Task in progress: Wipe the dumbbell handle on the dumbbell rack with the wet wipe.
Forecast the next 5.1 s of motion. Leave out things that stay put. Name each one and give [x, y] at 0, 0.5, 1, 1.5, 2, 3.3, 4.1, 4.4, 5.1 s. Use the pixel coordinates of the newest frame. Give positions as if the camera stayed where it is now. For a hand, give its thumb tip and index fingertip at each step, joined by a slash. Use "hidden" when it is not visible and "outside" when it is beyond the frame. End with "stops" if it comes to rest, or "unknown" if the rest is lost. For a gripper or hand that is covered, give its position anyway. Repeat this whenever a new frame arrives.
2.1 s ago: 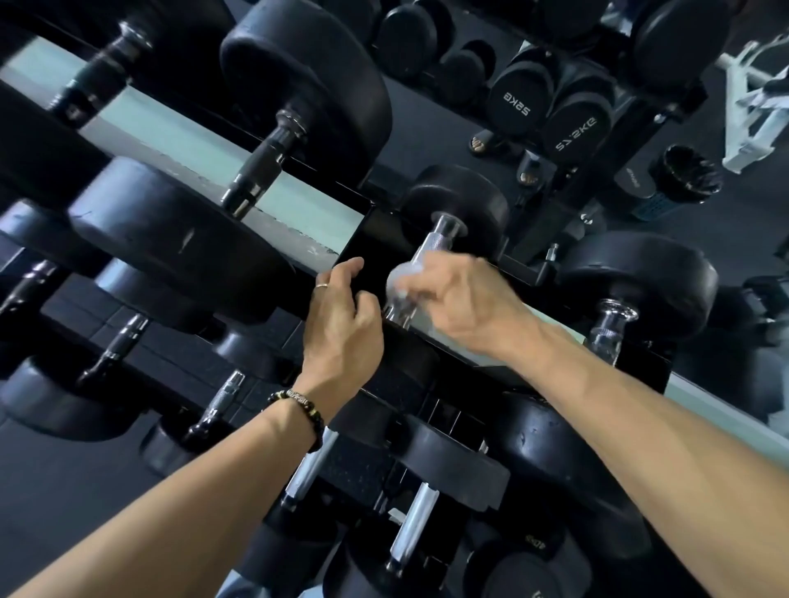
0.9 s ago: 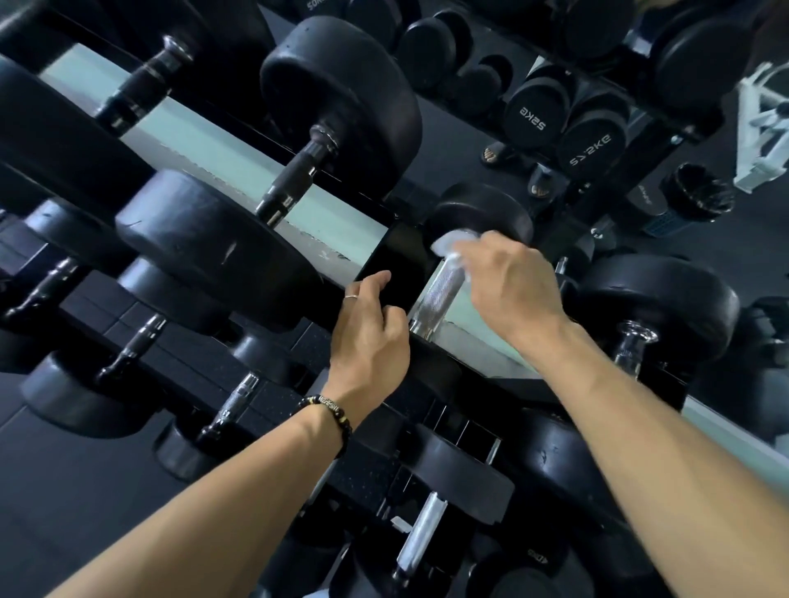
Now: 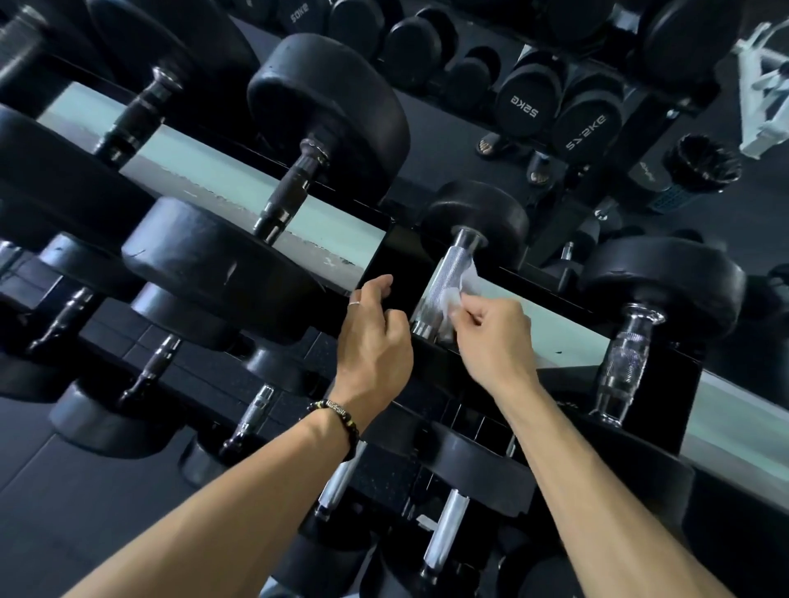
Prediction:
white wet wipe: [457, 291] [454, 310] [448, 318] [457, 297] [462, 281] [445, 268] [447, 274] [452, 314] [472, 248]
small black dumbbell with chrome handle: [445, 286] [445, 286] [445, 286] [445, 286] [445, 286] [445, 286] [445, 286] [445, 286] [461, 294]
left hand: [394, 312]/[391, 277] [395, 311]/[392, 276] [395, 310]/[393, 275] [395, 310]/[392, 274] [396, 310]/[393, 275] [397, 310]/[393, 276] [394, 309]/[386, 279] [404, 301]/[374, 284] [490, 368]/[382, 312]
right hand: [459, 305]/[475, 341] [455, 296]/[463, 335] [441, 307]/[451, 349] [457, 288]/[449, 286] [459, 280]/[449, 271] [460, 278]/[455, 264] [455, 288]/[447, 273] [454, 307]/[443, 310] [508, 261]/[487, 249]

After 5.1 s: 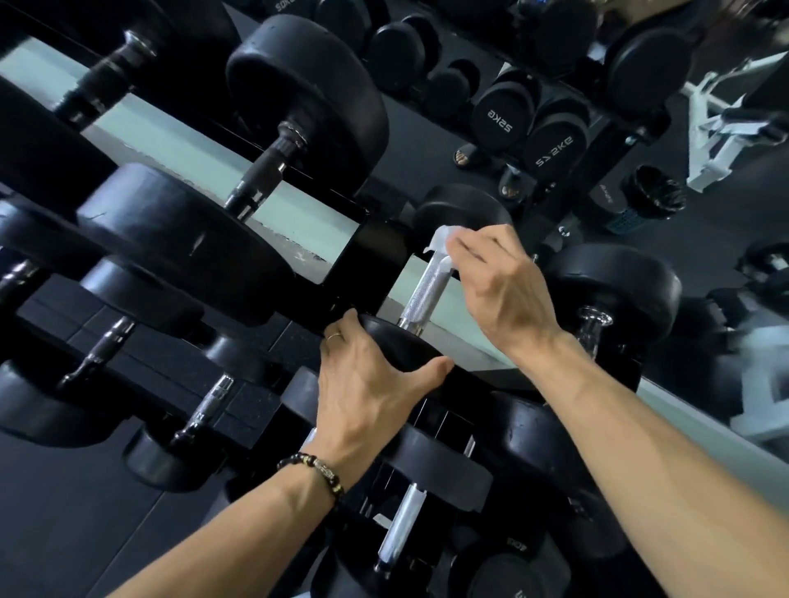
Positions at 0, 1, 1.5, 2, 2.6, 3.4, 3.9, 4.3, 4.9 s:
white wet wipe: [443, 243] [404, 305] [424, 263] [420, 264] [410, 307] [446, 294] [436, 323] [447, 291] [445, 271]
small black dumbbell with chrome handle: [430, 286] [430, 286] [429, 284] [427, 282] [427, 284] [457, 295] stops
left hand: [453, 357]/[352, 299] [453, 359]/[353, 301] [446, 354]/[347, 297] [439, 351]/[347, 300] [445, 354]/[345, 297] [487, 398]/[401, 324] [488, 402]/[403, 321] [491, 400]/[409, 323] [487, 398]/[400, 322]
right hand: [476, 259]/[457, 245] [440, 315]/[397, 315] [444, 301]/[410, 294] [454, 275]/[415, 282] [427, 285]/[397, 292] [481, 287]/[437, 295] [454, 331]/[413, 339] [467, 295]/[437, 298] [439, 322]/[443, 341]

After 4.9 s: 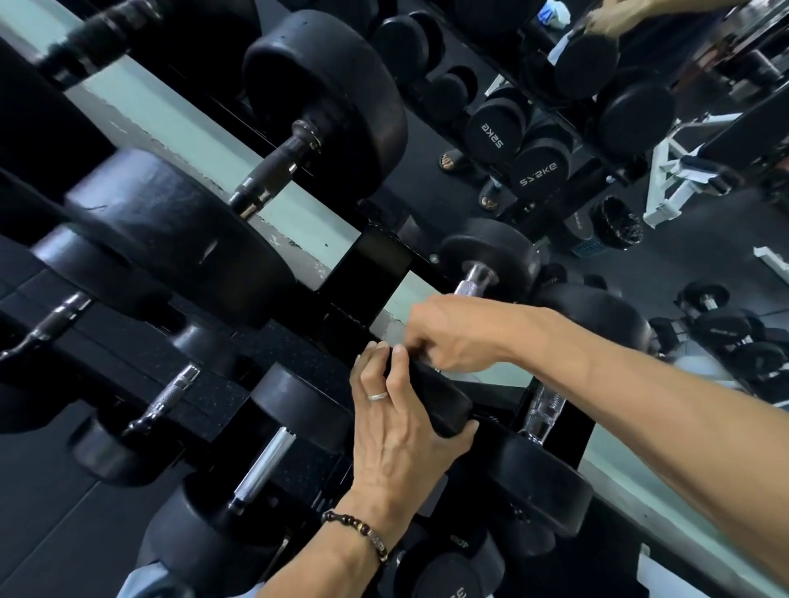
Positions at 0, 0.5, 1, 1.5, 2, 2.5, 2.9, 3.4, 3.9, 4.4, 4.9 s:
white wet wipe: [445, 295] [446, 279] [450, 270] [419, 318] [405, 309] [395, 313] [409, 326] [300, 278] [283, 197] [293, 158] [271, 161]
small black dumbbell with chrome handle: [454, 318] [447, 317] [443, 316] [436, 309] [421, 300] stops
left hand: [472, 424]/[399, 344] [470, 423]/[393, 336] [470, 421]/[393, 333] [456, 415]/[368, 329] [421, 387]/[340, 323] [418, 385]/[338, 315] [406, 381]/[368, 280] [278, 259]/[286, 240] [186, 164]/[190, 141] [212, 167]/[208, 171] [209, 171]/[204, 167]
right hand: [434, 346]/[438, 365] [470, 309]/[444, 316] [488, 308]/[443, 281] [458, 337]/[416, 338] [429, 343]/[387, 332] [427, 316]/[387, 316] [444, 318]/[423, 300] [313, 268]/[327, 218] [301, 182]/[301, 179] [281, 169]/[274, 155] [274, 180]/[250, 174]

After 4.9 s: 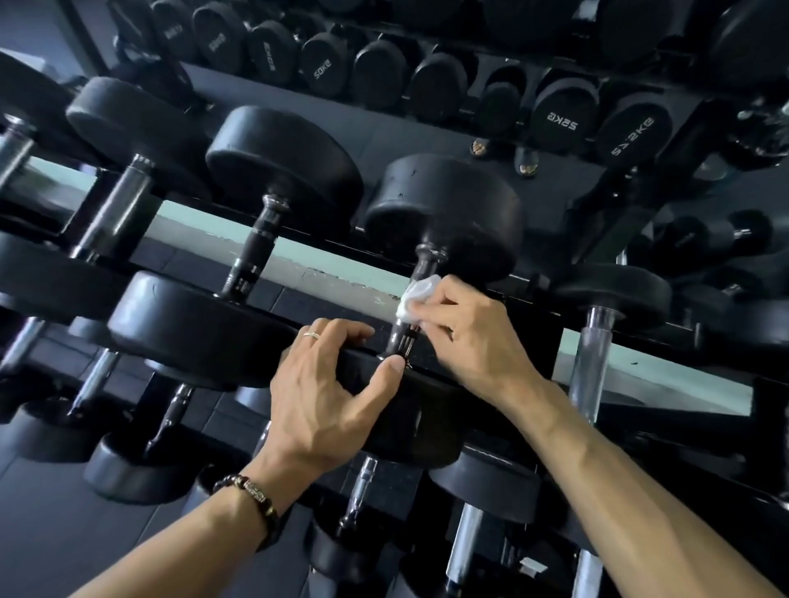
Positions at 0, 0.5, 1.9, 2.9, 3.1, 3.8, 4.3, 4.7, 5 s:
white wet wipe: [417, 298] [415, 265] [397, 305] [392, 311] [411, 269] [401, 303] [443, 288] [419, 316] [427, 299]
left hand: [397, 355]/[374, 334] [395, 357]/[371, 343] [394, 355]/[369, 350] stops
right hand: [424, 313]/[403, 317] [431, 277]/[411, 279] [423, 317]/[398, 340] [419, 319]/[368, 335] [438, 304]/[385, 294] [446, 324]/[376, 315] [451, 296]/[454, 263] [419, 310]/[417, 319] [426, 296]/[420, 315]

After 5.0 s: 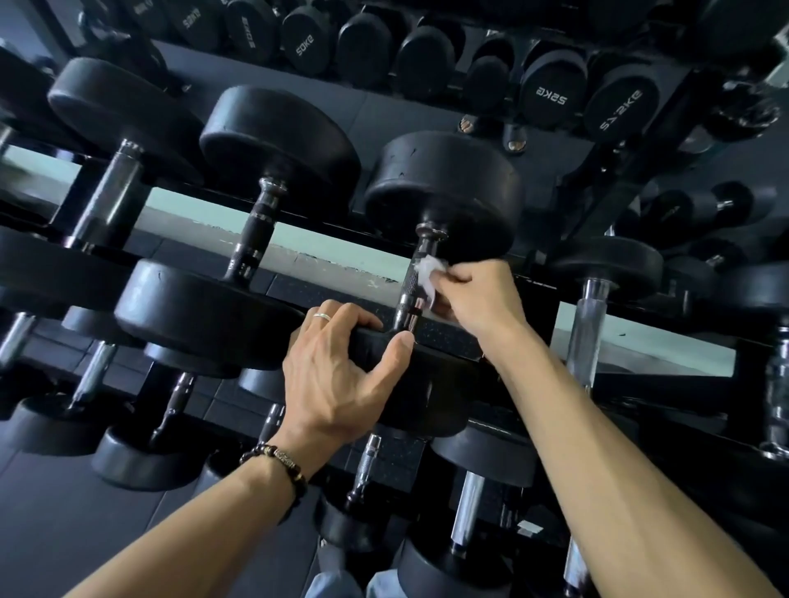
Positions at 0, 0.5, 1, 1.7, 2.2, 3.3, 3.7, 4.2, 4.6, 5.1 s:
white wet wipe: [429, 277] [409, 316] [424, 290] [429, 267] [424, 275] [413, 315] [403, 247] [401, 321] [401, 296] [388, 298]
left hand: [403, 330]/[379, 332] [403, 331]/[381, 335] [404, 331]/[380, 336] [403, 331]/[379, 337] [404, 330]/[378, 336] [405, 331]/[379, 336] [405, 332]/[376, 338] [404, 333]/[373, 339] [405, 333]/[376, 339] [410, 321]/[366, 258]
right hand: [428, 274]/[423, 293] [411, 311]/[429, 342] [416, 292]/[419, 295] [426, 272]/[424, 264] [432, 272]/[416, 281] [426, 299]/[411, 309] [417, 266]/[402, 266] [402, 313]/[405, 323] [400, 287]/[395, 303] [413, 308]/[406, 298]

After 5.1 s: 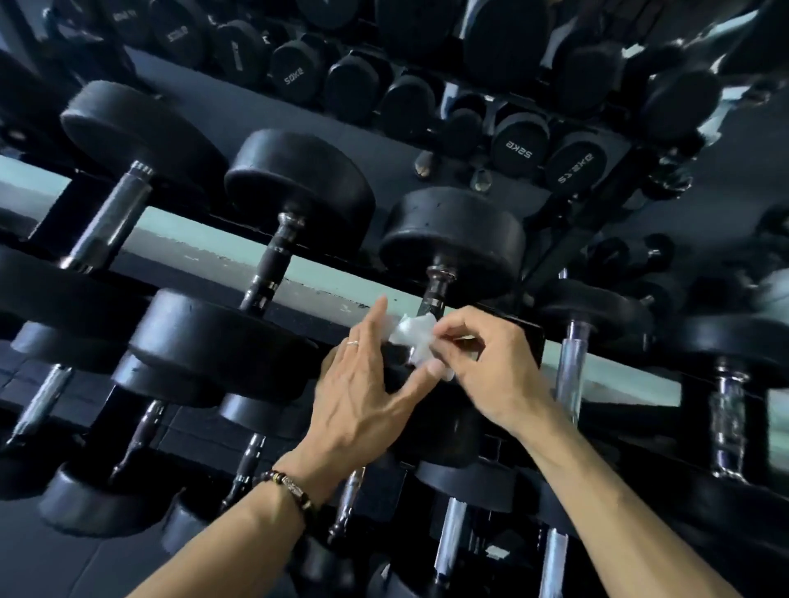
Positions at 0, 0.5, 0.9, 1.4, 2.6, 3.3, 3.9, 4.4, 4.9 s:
white wet wipe: [414, 337] [415, 290] [432, 299] [431, 284] [427, 343] [419, 300] [428, 283] [444, 320] [442, 352]
left hand: [444, 361]/[392, 298] [414, 278]/[404, 276] [421, 298]/[418, 300] [440, 292]/[436, 310] [396, 338]/[413, 345] [410, 312]/[418, 324] [439, 278]/[440, 292] [432, 302]/[451, 322] [426, 320]/[441, 346]
right hand: [433, 345]/[431, 337] [468, 361]/[452, 356] [466, 367]/[442, 367] [464, 370]/[439, 377] [442, 379]/[451, 370] [445, 378]/[449, 374] stops

